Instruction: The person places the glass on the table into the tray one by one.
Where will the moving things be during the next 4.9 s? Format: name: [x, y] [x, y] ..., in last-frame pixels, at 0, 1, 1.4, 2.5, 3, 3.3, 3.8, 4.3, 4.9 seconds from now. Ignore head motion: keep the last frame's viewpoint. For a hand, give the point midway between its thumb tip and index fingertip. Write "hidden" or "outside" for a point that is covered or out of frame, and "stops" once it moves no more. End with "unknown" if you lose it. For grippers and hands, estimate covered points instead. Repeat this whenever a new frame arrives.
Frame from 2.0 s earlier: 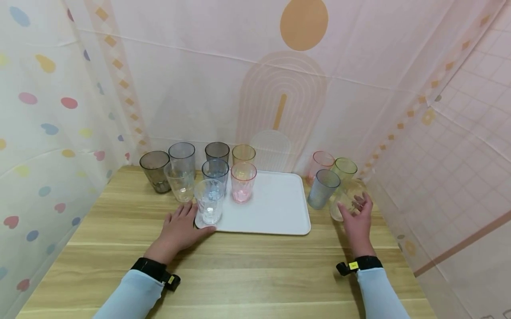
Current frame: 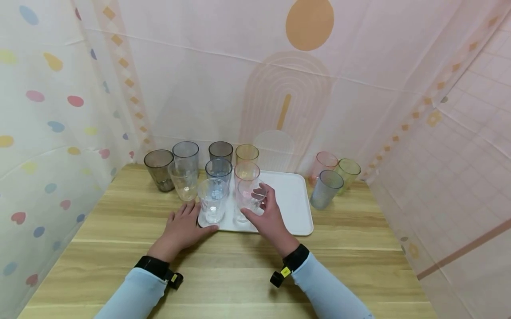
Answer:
frosted blue glass: [327, 190] [327, 190] [327, 190] [327, 190] [327, 190] [327, 189] [328, 189] [328, 189] [310, 185]
right hand: [240, 195] [234, 200] [233, 199] [264, 202] [319, 194] [319, 187] [315, 185] [315, 185] [297, 181]

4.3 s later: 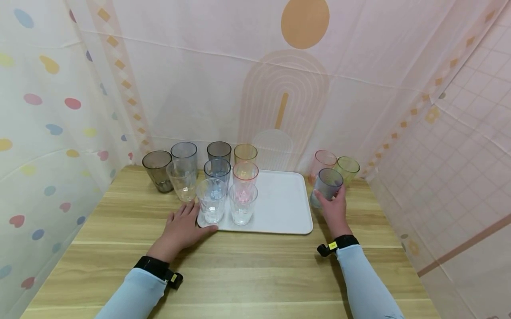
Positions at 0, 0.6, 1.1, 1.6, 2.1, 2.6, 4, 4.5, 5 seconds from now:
frosted blue glass: [327, 188] [309, 183] [283, 176] [273, 163] [270, 163] stops
right hand: [314, 184] [295, 180] [270, 174] [261, 161] [259, 161] [258, 163] [280, 178] [319, 182] [336, 171]

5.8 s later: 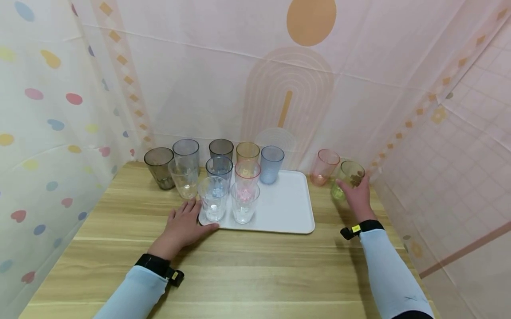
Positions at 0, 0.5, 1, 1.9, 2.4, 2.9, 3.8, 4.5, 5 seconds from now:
green glass: [347, 179] [324, 182] [292, 181] [273, 183] stops
right hand: [336, 174] [313, 178] [280, 177] [261, 179] [260, 180] [261, 180] [314, 171] [311, 167] [312, 167]

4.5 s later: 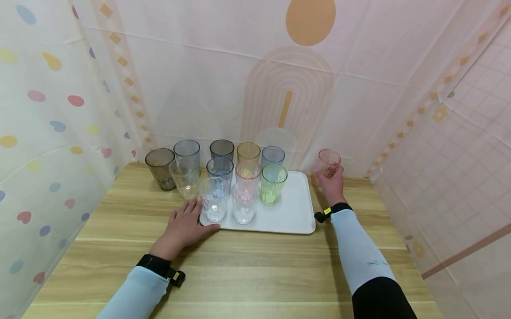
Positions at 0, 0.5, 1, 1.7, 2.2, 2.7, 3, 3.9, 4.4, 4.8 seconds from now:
pink glass: [326, 167] [328, 166] [324, 178] [299, 204] [280, 202] [274, 206] stops
right hand: [312, 167] [313, 167] [311, 177] [287, 202] [267, 202] [262, 205] [262, 207] [261, 208] [260, 208] [265, 209]

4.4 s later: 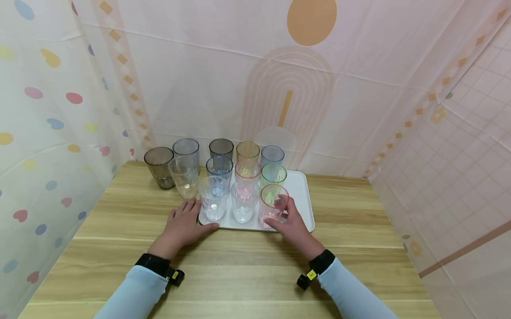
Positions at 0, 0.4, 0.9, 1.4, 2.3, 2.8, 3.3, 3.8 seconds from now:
clear glass: [185, 177] [185, 177] [185, 177] [185, 177] [185, 178] [175, 191] [197, 219] [243, 233]
left hand: [199, 210] [199, 210] [199, 210] [178, 200] [173, 179] [166, 193] [186, 221] [228, 235]
right hand: [260, 208] [264, 208] [287, 218] [293, 223] [298, 226] [296, 227] [289, 229] [264, 234]

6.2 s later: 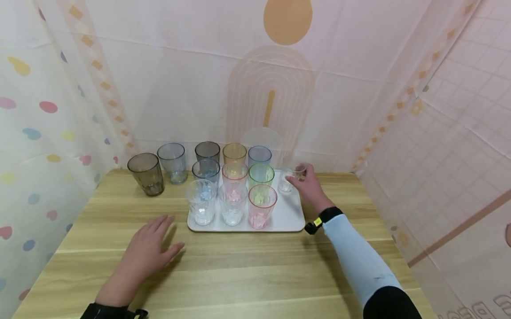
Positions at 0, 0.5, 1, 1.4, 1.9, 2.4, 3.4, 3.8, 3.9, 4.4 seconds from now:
clear glass: [291, 175] [283, 168] stops
left hand: [170, 228] [169, 230] [167, 231] [165, 230] [165, 229] [166, 227] [135, 197] [129, 169] [131, 166] [134, 171]
right hand: [280, 172] [273, 162] [271, 162] [273, 164] [287, 188] [290, 225] [286, 244] stops

